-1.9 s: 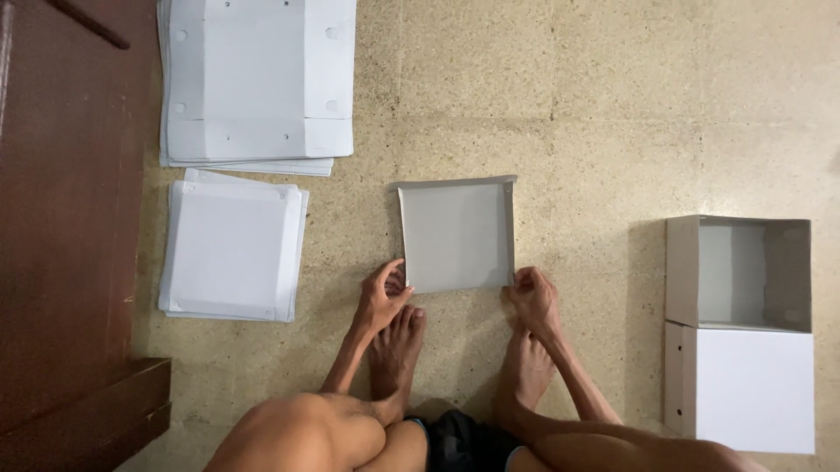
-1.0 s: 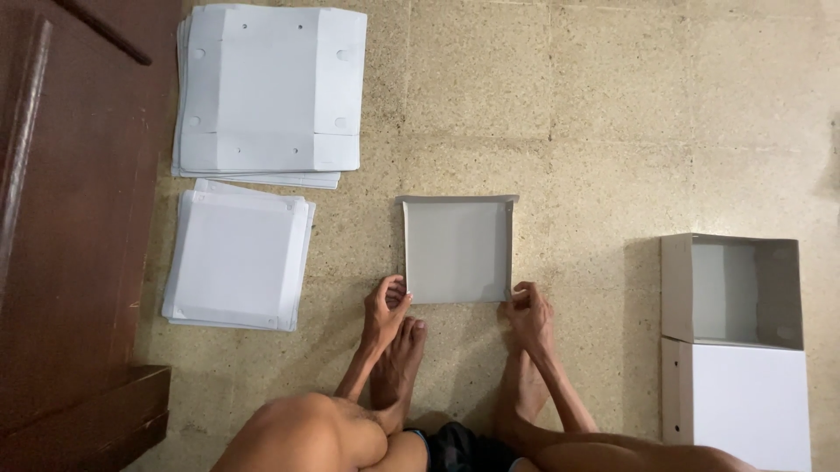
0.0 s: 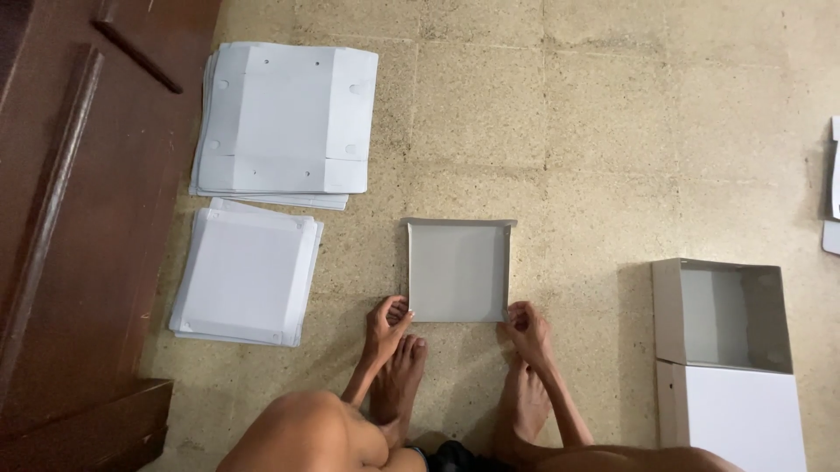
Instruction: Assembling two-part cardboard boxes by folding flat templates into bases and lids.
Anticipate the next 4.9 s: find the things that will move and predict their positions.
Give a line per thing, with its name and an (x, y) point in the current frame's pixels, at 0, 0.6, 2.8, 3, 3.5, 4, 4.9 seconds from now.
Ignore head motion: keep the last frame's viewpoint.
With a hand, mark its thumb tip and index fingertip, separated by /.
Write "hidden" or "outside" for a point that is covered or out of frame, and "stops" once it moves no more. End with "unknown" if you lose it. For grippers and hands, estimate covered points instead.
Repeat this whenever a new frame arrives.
left hand: (414, 314)/(406, 302) (412, 315)/(406, 305) (418, 450)/(418, 433) (412, 378)/(412, 363) (412, 358)/(414, 341) (412, 357)/(413, 341) (411, 319)/(408, 290)
right hand: (506, 327)/(509, 311) (447, 336)/(441, 315) (433, 324)/(425, 322) (432, 325)/(423, 322) (435, 325)/(427, 316) (436, 324)/(426, 316) (448, 327)/(438, 318)

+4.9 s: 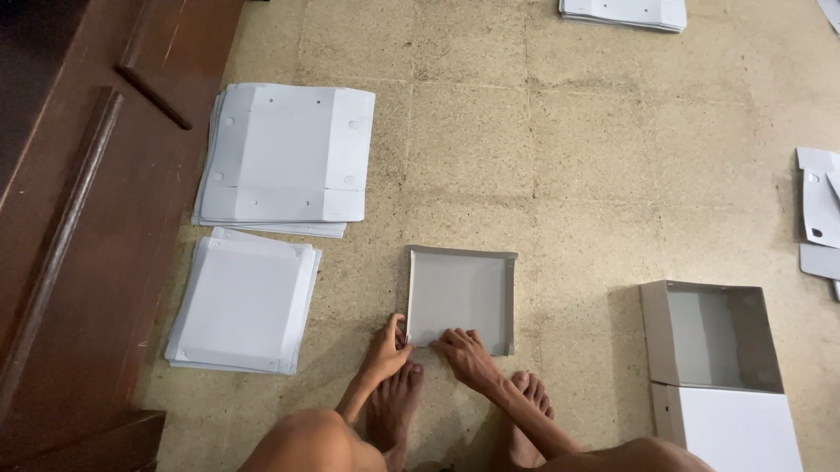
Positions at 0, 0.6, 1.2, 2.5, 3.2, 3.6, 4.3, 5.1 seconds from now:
left hand: (407, 347)/(404, 318) (411, 346)/(407, 323) (408, 338)/(407, 328) (412, 343)/(412, 331) (412, 338)/(404, 327) (413, 338)/(405, 328) (416, 336)/(407, 330) (411, 338)/(404, 336)
right hand: (444, 353)/(434, 345) (505, 347)/(513, 330) (454, 344)/(458, 327) (424, 354)/(420, 345) (424, 349)/(419, 342) stops

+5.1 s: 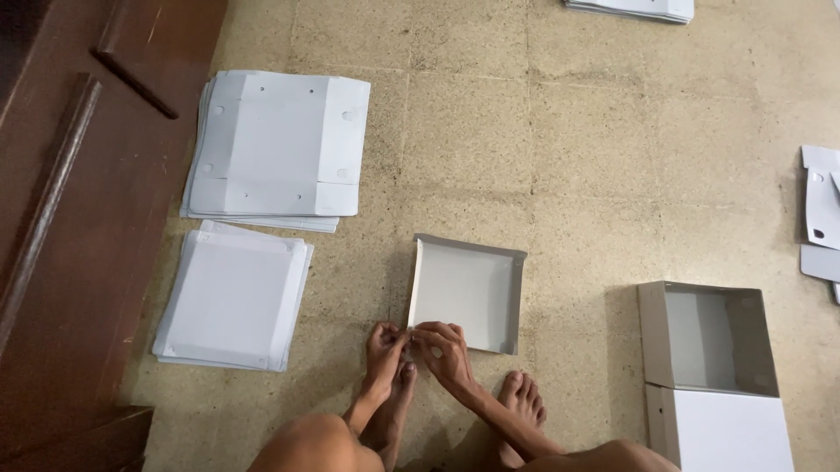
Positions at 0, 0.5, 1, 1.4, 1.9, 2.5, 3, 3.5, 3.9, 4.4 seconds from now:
shallow grey cardboard box lid: (467, 294) (470, 290) (469, 289) (469, 289) (472, 288) (462, 282) (447, 283) stops
left hand: (407, 334)/(400, 332) (412, 337)/(410, 330) (419, 332)/(415, 328) (419, 337)/(417, 327) (416, 336)/(421, 320) (413, 327)/(414, 330) (439, 335)/(437, 333) (465, 347)/(473, 326) (471, 345)/(481, 333) (472, 346)/(478, 337)
right hand: (418, 346)/(411, 334) (421, 343)/(416, 332) (424, 338)/(417, 335) (426, 339)/(422, 337) (466, 342)/(461, 329) (477, 339)/(469, 335) (472, 345)/(468, 339) (488, 337)/(490, 323) (485, 339)/(486, 333) (484, 341)/(483, 333)

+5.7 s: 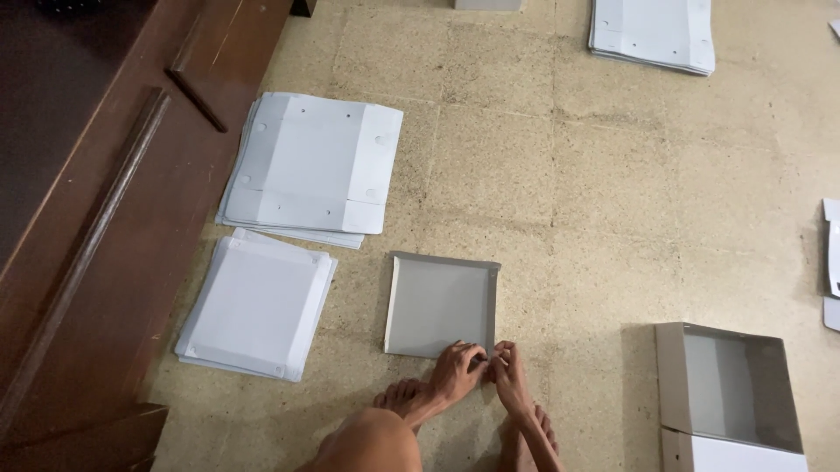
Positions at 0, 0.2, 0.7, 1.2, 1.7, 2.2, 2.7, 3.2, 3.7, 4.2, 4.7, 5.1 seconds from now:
shallow grey cardboard box lid: (442, 307) (442, 307) (443, 306) (441, 307) (442, 307) (442, 309) (444, 307) (461, 299) (479, 312) stops
left hand: (484, 364)/(484, 358) (484, 362)/(483, 357) (483, 364)/(482, 359) (481, 367)/(481, 360) (480, 367)/(479, 361) (478, 368)/(479, 363) (484, 377)/(475, 366) (441, 365)/(448, 366) (442, 358)/(437, 361) stops
right hand: (494, 360)/(496, 349) (495, 357)/(496, 349) (491, 359)/(493, 350) (489, 361)/(489, 354) (490, 365)/(488, 358) (487, 369)/(484, 363) (483, 372)/(478, 370) (479, 376)/(473, 359) (474, 360)/(472, 356) (480, 365)/(475, 358) (485, 362)/(480, 358) (465, 362)/(463, 361)

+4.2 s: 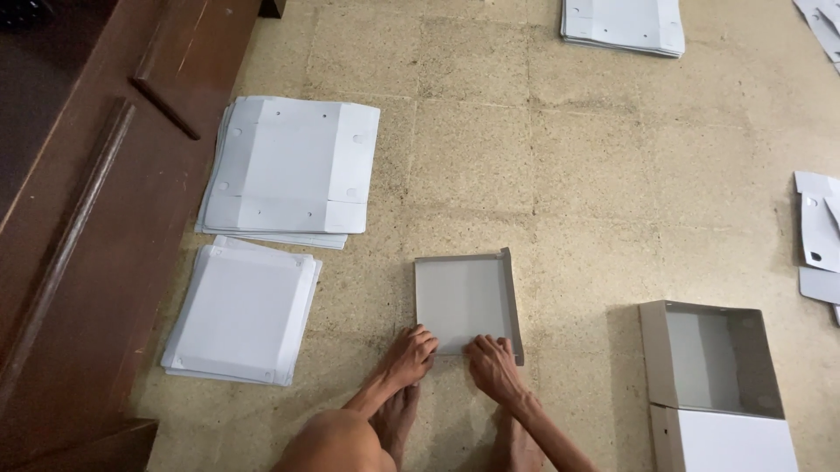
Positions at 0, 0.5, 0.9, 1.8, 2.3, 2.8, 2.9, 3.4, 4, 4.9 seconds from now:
shallow grey cardboard box lid: (466, 305) (467, 304) (466, 306) (466, 307) (467, 305) (457, 289) stops
left hand: (432, 353)/(428, 355) (434, 350)/(429, 352) (436, 355)/(430, 351) (436, 356)/(428, 351) (430, 344)/(426, 348) (424, 356)/(436, 340) (419, 351)/(430, 341) (409, 337)/(394, 309) (411, 343)/(410, 333) (408, 328)/(403, 319)
right hand: (469, 357)/(465, 351) (475, 354)/(470, 350) (455, 356)/(453, 355) (463, 362)/(456, 356) (492, 358)/(486, 354) (486, 352)/(472, 332) (494, 353)/(480, 334) (497, 341)/(513, 328) (491, 351)/(495, 345) (501, 338)/(510, 332)

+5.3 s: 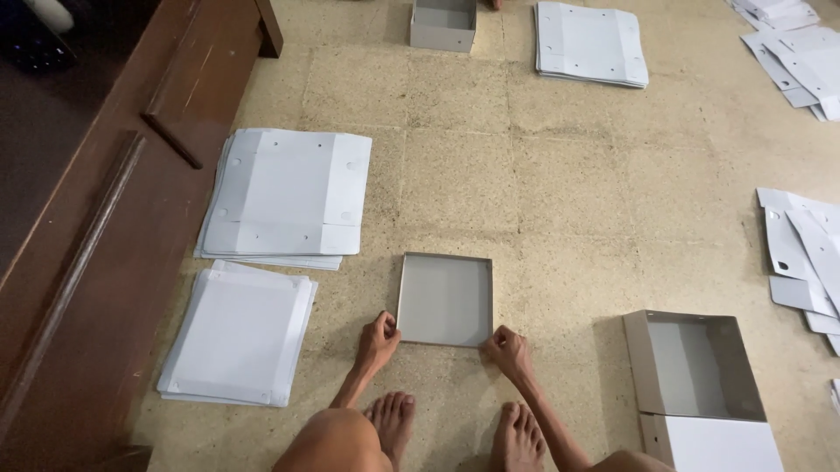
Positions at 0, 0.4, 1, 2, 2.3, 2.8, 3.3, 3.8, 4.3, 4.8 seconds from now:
left hand: (402, 337)/(398, 334) (395, 339)/(391, 331) (398, 339)/(391, 326) (409, 352)/(410, 357) (403, 353)/(407, 355) (401, 354)/(403, 354) (402, 353)/(403, 353) (406, 356)/(403, 355) (414, 353)/(406, 354) (411, 351)/(400, 333)
right hand: (490, 339)/(493, 345) (485, 347)/(493, 342) (453, 365)/(451, 352) (482, 362)/(472, 361) (481, 362)/(475, 359) (483, 362)/(475, 360) (487, 363)/(477, 360) (485, 366)/(477, 362) (483, 362)/(484, 353) (483, 357)/(483, 350)

